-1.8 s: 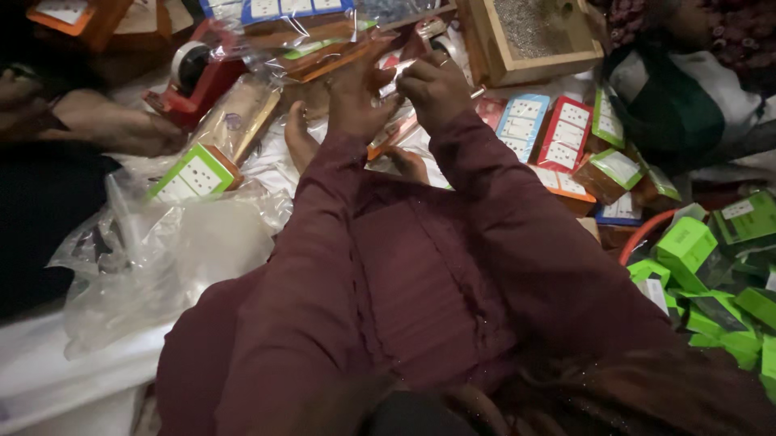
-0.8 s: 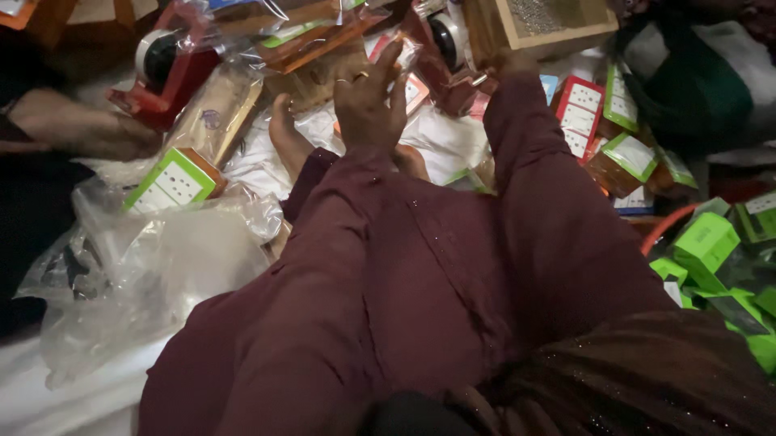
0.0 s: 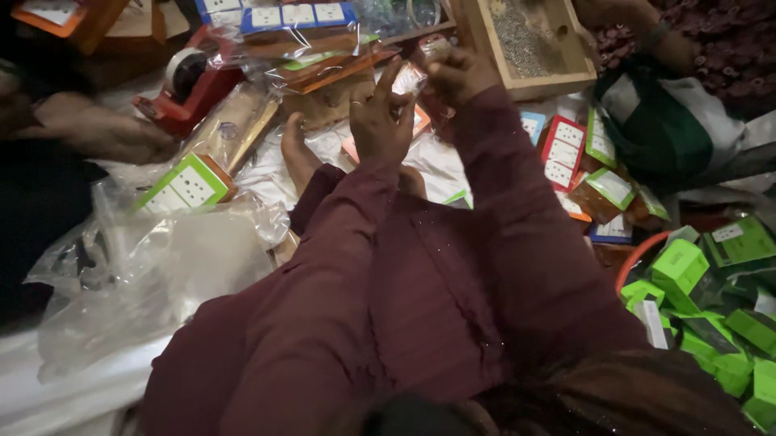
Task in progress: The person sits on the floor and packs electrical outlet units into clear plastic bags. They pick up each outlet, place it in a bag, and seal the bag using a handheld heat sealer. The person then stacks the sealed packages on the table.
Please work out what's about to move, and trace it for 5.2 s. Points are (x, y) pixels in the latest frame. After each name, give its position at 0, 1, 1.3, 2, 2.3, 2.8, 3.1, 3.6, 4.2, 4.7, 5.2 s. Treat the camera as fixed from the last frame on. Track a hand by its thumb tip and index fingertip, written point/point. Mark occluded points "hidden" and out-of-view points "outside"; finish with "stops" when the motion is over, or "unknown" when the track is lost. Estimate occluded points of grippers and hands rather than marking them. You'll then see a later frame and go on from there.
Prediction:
orange outlet box in clear bag: (409, 80) (394, 93) (397, 106) (386, 79) (382, 82) (390, 80) (382, 81) (383, 85) (383, 90) (383, 86) (381, 81)
left hand: (410, 103)/(397, 63) (373, 84)/(333, 70) (376, 104)/(357, 106) (411, 108)/(343, 37) (410, 111)/(347, 39) (414, 106)/(352, 39) (406, 105)/(345, 36) (390, 98)/(337, 33) (387, 87)/(330, 36) stops
right hand: (434, 68)/(434, 71) (423, 102)/(426, 111) (419, 99)/(422, 96) (414, 99)/(405, 67) (410, 108)/(401, 79) (408, 104)/(413, 101) (409, 94)/(407, 94) (469, 104)/(468, 105) (476, 125)/(478, 125) (456, 141)/(459, 134) (406, 93)/(401, 88)

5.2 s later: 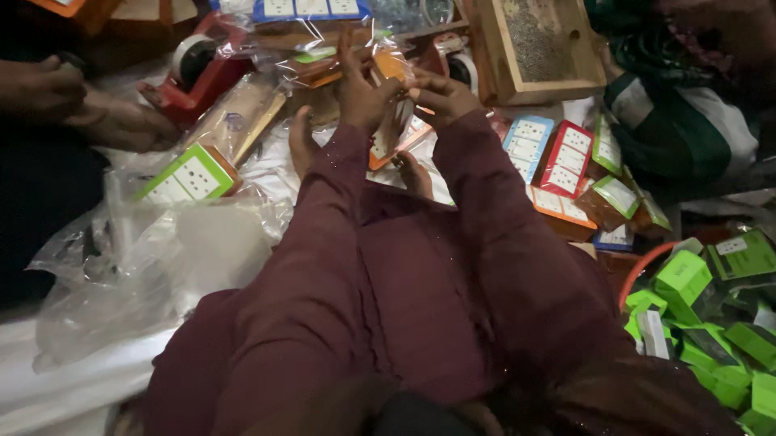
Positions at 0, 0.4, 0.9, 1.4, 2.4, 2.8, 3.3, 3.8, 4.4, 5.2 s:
orange outlet box in clear bag: (392, 78) (386, 82) (382, 89) (398, 101) (406, 100) (417, 106) (417, 105) (423, 110) (421, 103) (406, 91)
left hand: (400, 82)/(345, 24) (397, 79)/(349, 24) (391, 84)/(345, 28) (396, 81)/(374, 46) (416, 110)/(402, 55) (426, 135)/(425, 72) (427, 131)/(423, 69) (432, 136)/(435, 84) (444, 127)/(452, 103) (420, 115)/(378, 52)
right hand: (416, 91)/(412, 86) (403, 86)/(408, 65) (393, 103)/(425, 48) (413, 83)/(408, 71) (440, 63)/(446, 56) (473, 111)/(475, 108) (483, 119)/(486, 116) (464, 112)/(466, 110) (428, 83)/(431, 85) (416, 108)/(429, 84)

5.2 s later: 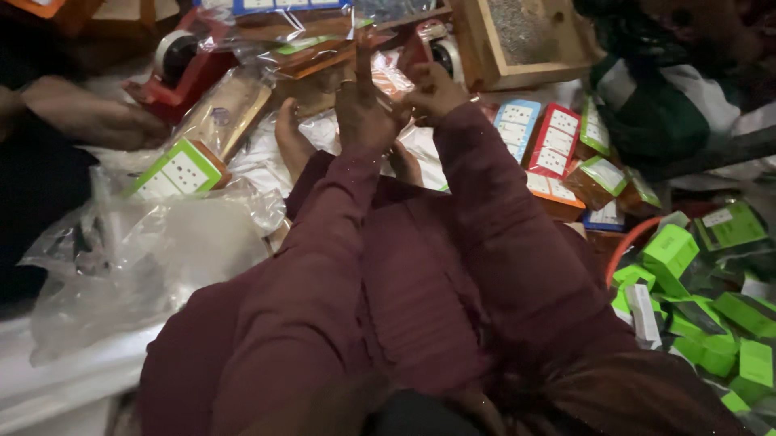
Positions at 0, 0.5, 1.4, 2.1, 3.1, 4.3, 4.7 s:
orange outlet box in clear bag: (392, 80) (380, 87) (402, 93) (393, 84) (397, 80) (388, 77) (377, 90)
left hand: (406, 103)/(360, 40) (365, 122)/(352, 71) (387, 124)/(374, 66) (387, 114)/(354, 62) (389, 135)/(371, 76) (378, 114)/(340, 65) (371, 124)/(314, 61)
right hand: (403, 96)/(415, 73) (466, 42)/(451, 59) (459, 126)/(464, 125) (388, 90)/(398, 99) (463, 114)/(478, 109) (370, 114)/(389, 110) (387, 126)/(401, 117)

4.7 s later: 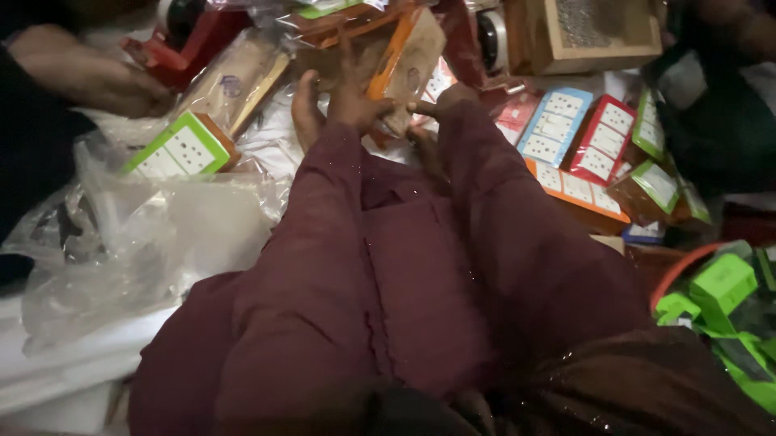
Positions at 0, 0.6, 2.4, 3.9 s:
orange outlet box in clear bag: (406, 63) (441, 62) hidden hidden
green-faced orange-sided outlet box in clear bag: (339, 16) (339, 16) (350, 19) (399, 81)
left hand: (396, 102)/(339, 25) (377, 85)/(327, 33) outside (397, 66)/(402, 45)
right hand: (413, 104)/(429, 94) (441, 51)/(454, 31) (421, 75)/outside (477, 22)/outside

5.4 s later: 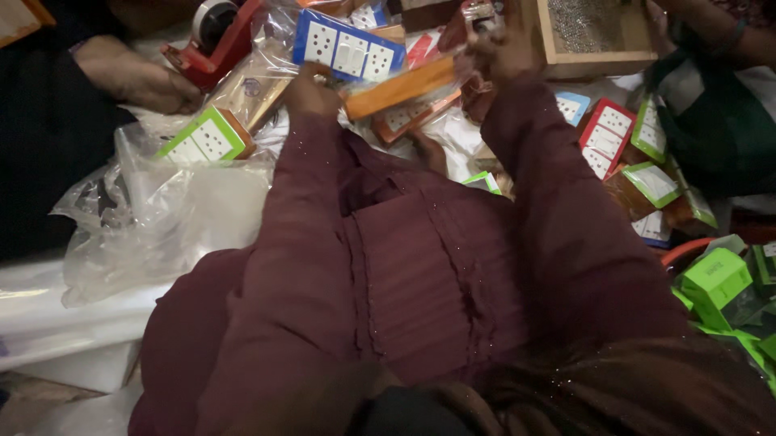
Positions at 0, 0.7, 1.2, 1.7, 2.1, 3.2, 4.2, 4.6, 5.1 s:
green-faced orange-sided outlet box in clear bag: (403, 88) (412, 89) (423, 87) (395, 123) (398, 126) (410, 124) (428, 88) (427, 91) (421, 86)
blue outlet box in clear bag: (349, 52) (349, 52) (349, 52) (349, 52) (345, 50) (275, 158) stops
left hand: (343, 90)/(330, 73) (390, 98)/(376, 49) (399, 85)/(409, 59) (443, 109)/(445, 112) (441, 105)/(443, 105) (458, 98)/(460, 99) (414, 71)/(409, 4) (414, 79)/(411, 11) (413, 64)/(410, 23)
right hand: (479, 34)/(475, 44) (470, 35)/(461, 50) (479, 36)/(471, 49) (413, 47)/(416, 18) (381, 95)/(351, 12) (394, 74)/(358, 31) (504, 48)/(504, 53) (465, 63)/(465, 49) (430, 67)/(431, 67)

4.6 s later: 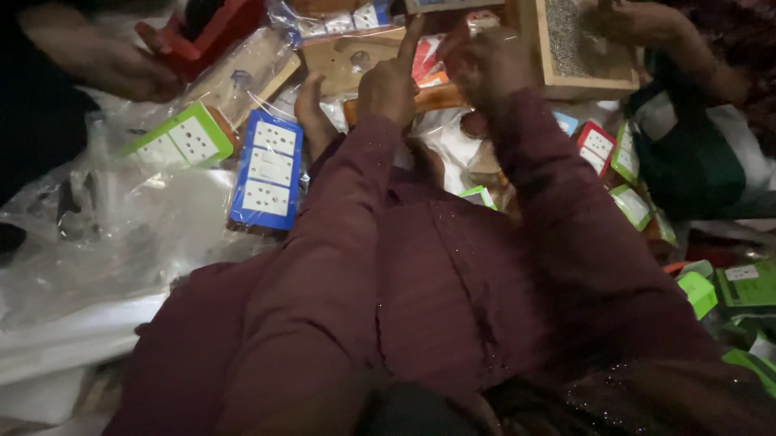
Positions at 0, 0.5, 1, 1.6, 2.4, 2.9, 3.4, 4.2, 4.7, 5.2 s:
green-faced orange-sided outlet box in clear bag: (422, 99) (419, 94) (414, 84) (408, 84) (413, 81) (400, 81) (398, 75) (398, 81) stops
left hand: (410, 85)/(415, 17) (412, 71)/(413, 28) (401, 75)/(409, 41) (403, 89)/(416, 51) (418, 99)/(418, 47) (414, 92)/(418, 47) (397, 94)/(413, 45) (405, 61)/(399, 20) (407, 94)/(405, 33) (404, 81)/(425, 30)
right hand: (462, 74)/(463, 60) (429, 76)/(430, 76) (436, 70)/(430, 72) (418, 86)/(415, 86) (458, 69)/(454, 65) (418, 90)/(426, 80) (419, 86)/(412, 84) (417, 102)/(412, 93) (424, 100)/(412, 89) (490, 111)/(504, 99)

